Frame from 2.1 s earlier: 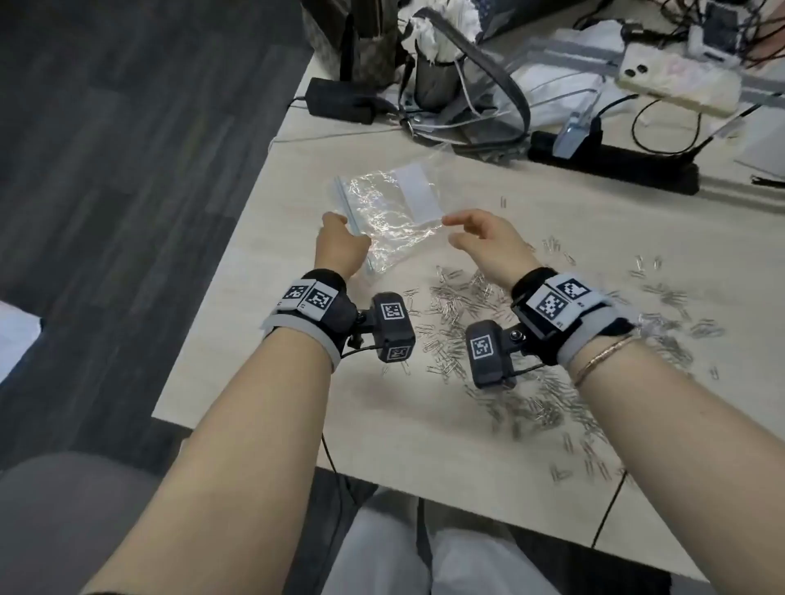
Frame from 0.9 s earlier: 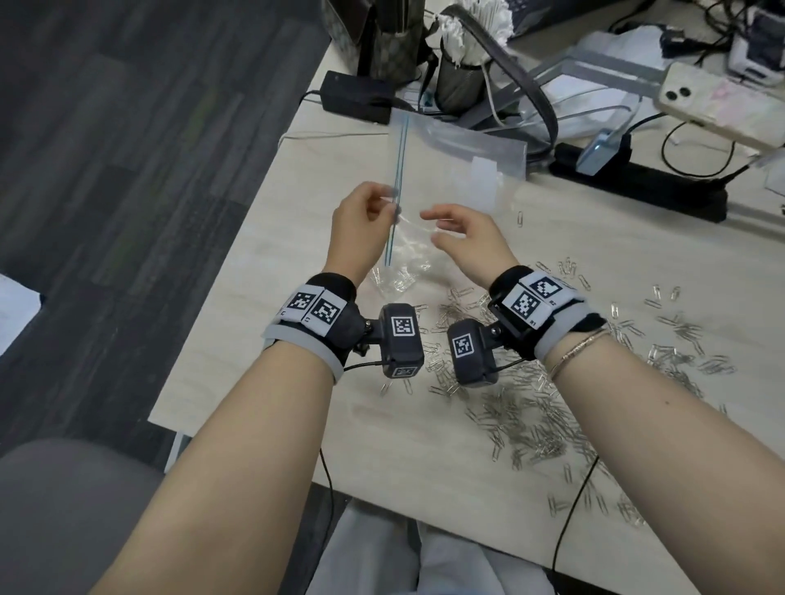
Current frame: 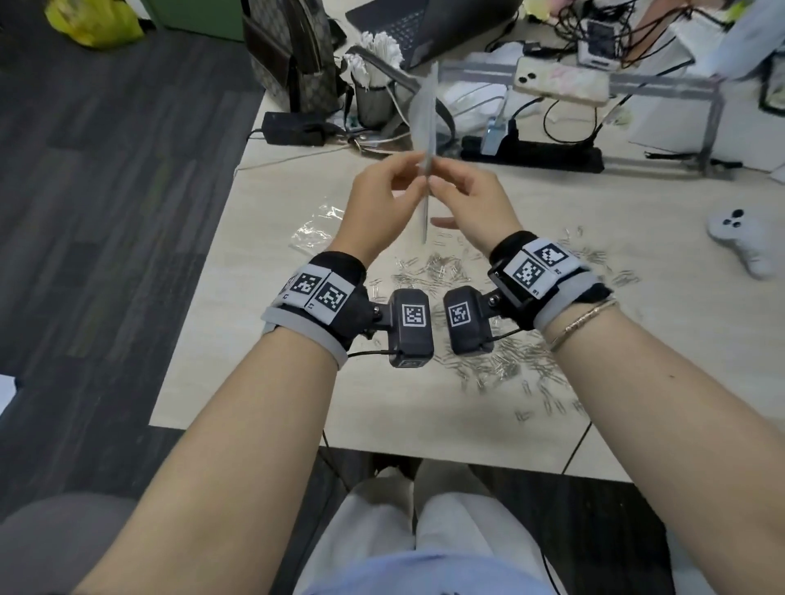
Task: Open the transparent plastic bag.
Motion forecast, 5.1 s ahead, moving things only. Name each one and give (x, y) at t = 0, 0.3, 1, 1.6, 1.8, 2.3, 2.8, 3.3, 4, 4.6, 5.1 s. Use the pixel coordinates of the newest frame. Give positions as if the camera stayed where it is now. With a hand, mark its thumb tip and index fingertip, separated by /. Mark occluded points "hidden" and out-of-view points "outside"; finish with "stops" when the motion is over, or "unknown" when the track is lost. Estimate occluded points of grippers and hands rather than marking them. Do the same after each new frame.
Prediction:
transparent zip bag with blue seal: (426, 150) (404, 141) (406, 183) (405, 194) (402, 193) (404, 189) (439, 193) (574, 237) (776, 363) outside (778, 572)
left hand: (419, 181)/(432, 157) (420, 164)/(423, 153) (393, 186)/(401, 191) (382, 174)/(381, 189) (358, 175)/(352, 171) (346, 187)/(369, 163) (375, 193)/(397, 154) (513, 246)/(553, 241) (707, 349)/(736, 322) outside (729, 494)/(759, 510)
right hand: (430, 180)/(415, 158) (431, 196)/(426, 159) (423, 192)/(412, 189) (420, 183)/(413, 183) (429, 180)/(424, 183) (445, 173)/(436, 174) (506, 204)/(481, 194) (606, 284)/(558, 256) outside/(777, 369) outside outside

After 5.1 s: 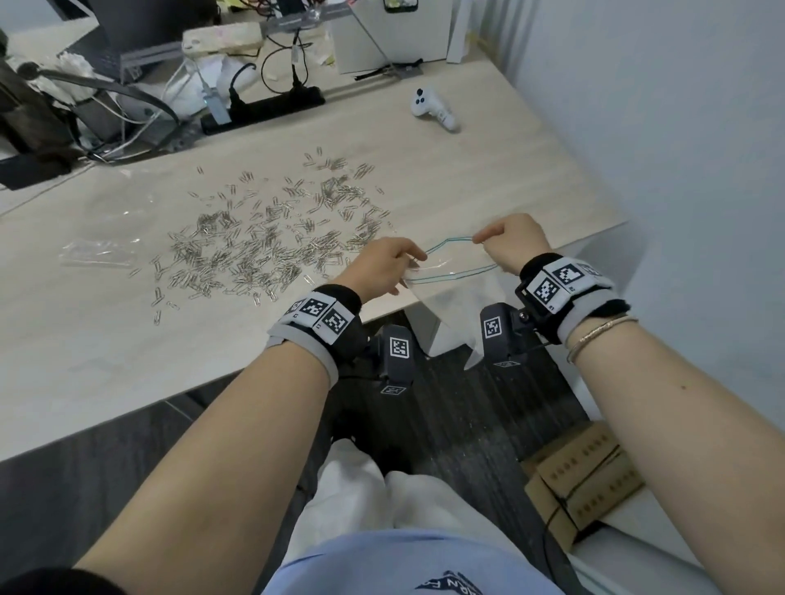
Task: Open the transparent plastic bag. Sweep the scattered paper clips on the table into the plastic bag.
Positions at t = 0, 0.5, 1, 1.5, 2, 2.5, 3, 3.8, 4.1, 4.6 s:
transparent zip bag with blue seal: (451, 292) (398, 317) (346, 355) (333, 367) (319, 374) (327, 368) (329, 366) (323, 366) (327, 371) (321, 368)
pile of silver paper clips: (270, 233) (270, 233) (270, 233) (270, 233) (270, 233) (262, 240) (267, 240) (258, 246) (252, 244) (249, 249)
left hand: (395, 257)/(424, 259) (334, 304)/(358, 287) (319, 358)/(312, 353) (321, 382)/(303, 378) (310, 400)/(303, 399) (310, 387)/(310, 388) (311, 380)/(314, 384) (313, 378)/(310, 381) (312, 375)/(312, 376) (309, 369)/(310, 369)
right hand: (498, 243)/(471, 239) (422, 281)/(402, 275) (357, 310)/(343, 306) (361, 276)/(356, 256) (338, 281)/(342, 252) (343, 266)/(347, 238) (345, 241)/(355, 219) (329, 293)/(332, 270) (307, 330)/(308, 301) (335, 344)/(317, 308)

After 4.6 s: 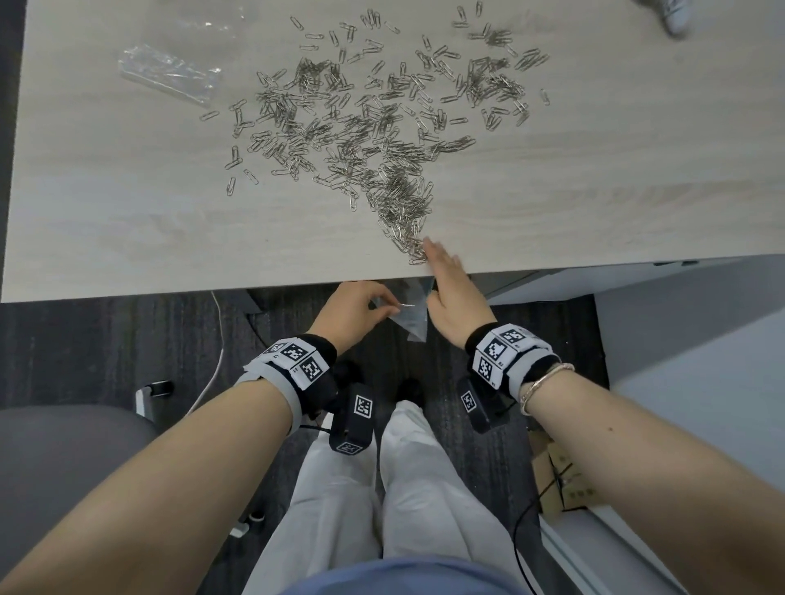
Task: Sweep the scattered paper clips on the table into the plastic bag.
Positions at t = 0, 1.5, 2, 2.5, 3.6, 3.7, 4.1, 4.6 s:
transparent zip bag with blue seal: (411, 310) (404, 312) (404, 311) (404, 314) (394, 315) stops
right hand: (437, 290)/(428, 238) (438, 267)/(424, 210) (432, 297)/(411, 240) (428, 275)/(410, 220) (406, 270)/(371, 224) (410, 283)/(372, 239) (418, 285)/(385, 240) (409, 302)/(373, 258)

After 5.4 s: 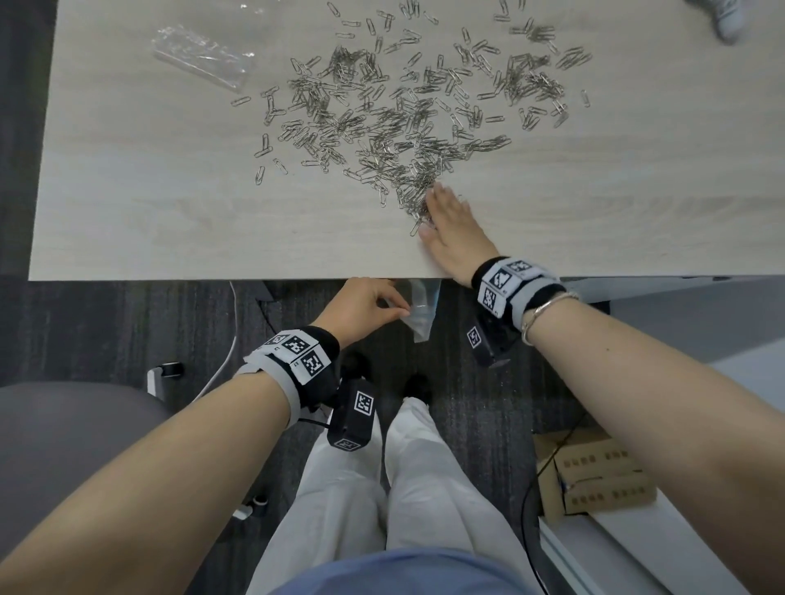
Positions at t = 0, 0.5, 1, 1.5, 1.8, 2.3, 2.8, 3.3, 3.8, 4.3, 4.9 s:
transparent zip bag with blue seal: (421, 308) (420, 311) (421, 315) (415, 316) (415, 316) (412, 313) (410, 319) (408, 318) (399, 320) stops
left hand: (408, 313)/(408, 311) (408, 314)/(408, 312) (408, 310)/(407, 309) (404, 309)/(405, 307) (403, 308)/(405, 306) (402, 313)/(402, 311) (401, 308)/(403, 306) (399, 310)/(398, 309) (390, 311)/(391, 311) stops
right hand: (422, 227)/(431, 191) (443, 246)/(444, 211) (452, 282)/(442, 236) (448, 297)/(438, 245) (437, 320)/(416, 273) (427, 257)/(404, 212) (429, 303)/(399, 257) (417, 265)/(387, 217) (410, 306)/(379, 265) (422, 189)/(418, 149) (418, 216)/(405, 190)

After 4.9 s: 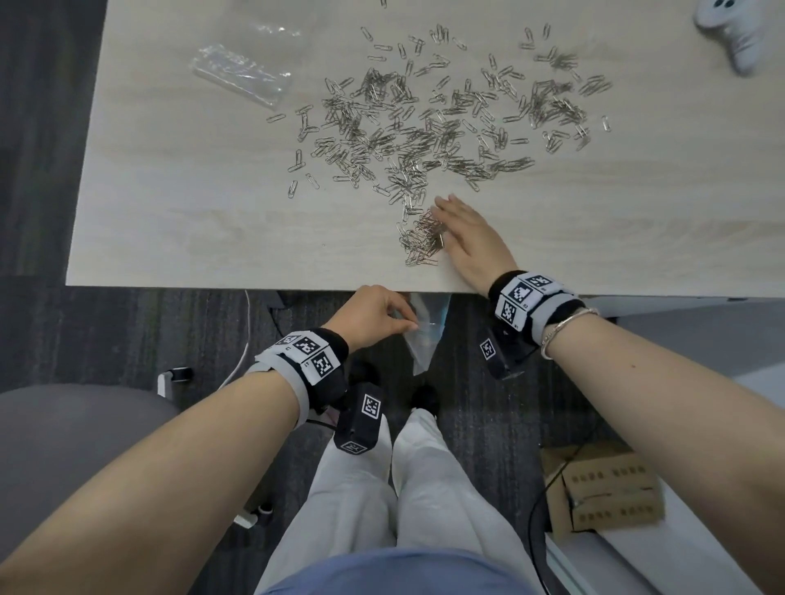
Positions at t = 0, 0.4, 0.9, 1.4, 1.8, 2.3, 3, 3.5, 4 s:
transparent zip bag with blue seal: (427, 331) (436, 333) (449, 329) (457, 325) (458, 329) (456, 325) (459, 324) stops
pile of silver paper clips: (429, 141) (433, 139) (433, 136) (424, 133) (421, 139) (416, 143) (407, 154) (413, 143) (405, 160)
left hand: (414, 327)/(414, 325) (426, 334)/(427, 331) (438, 325)/(436, 321) (441, 317)/(437, 313) (439, 313)/(437, 310) (439, 309)/(436, 308) (440, 310)/(440, 306) stops
right hand: (446, 232)/(433, 207) (489, 218)/(485, 186) (554, 162)/(568, 122) (491, 167)/(502, 127) (566, 102)/(584, 62) (492, 119)/(509, 91) (540, 66)/(555, 39) (462, 93)/(451, 88) (533, 31)/(545, 17)

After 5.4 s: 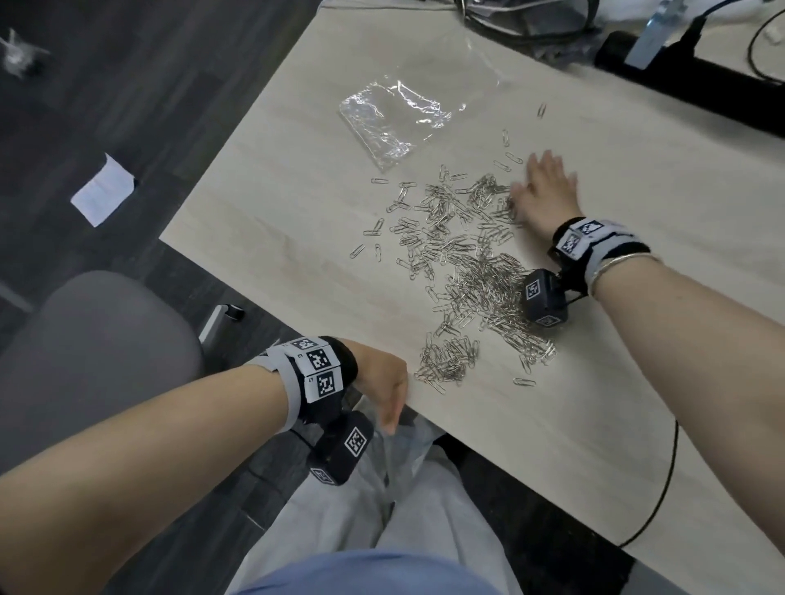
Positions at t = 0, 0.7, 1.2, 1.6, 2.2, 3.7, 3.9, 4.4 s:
pile of silver paper clips: (472, 276) (476, 276) (479, 278) (466, 286) (463, 297) (468, 286) (456, 303) (461, 319)
right hand: (512, 183)/(532, 156) (513, 164)/(527, 139) (499, 134)/(521, 110) (429, 236)/(429, 205) (401, 199)/(410, 169) (401, 330)/(386, 313) (431, 267)/(428, 239) (417, 299)/(414, 270)

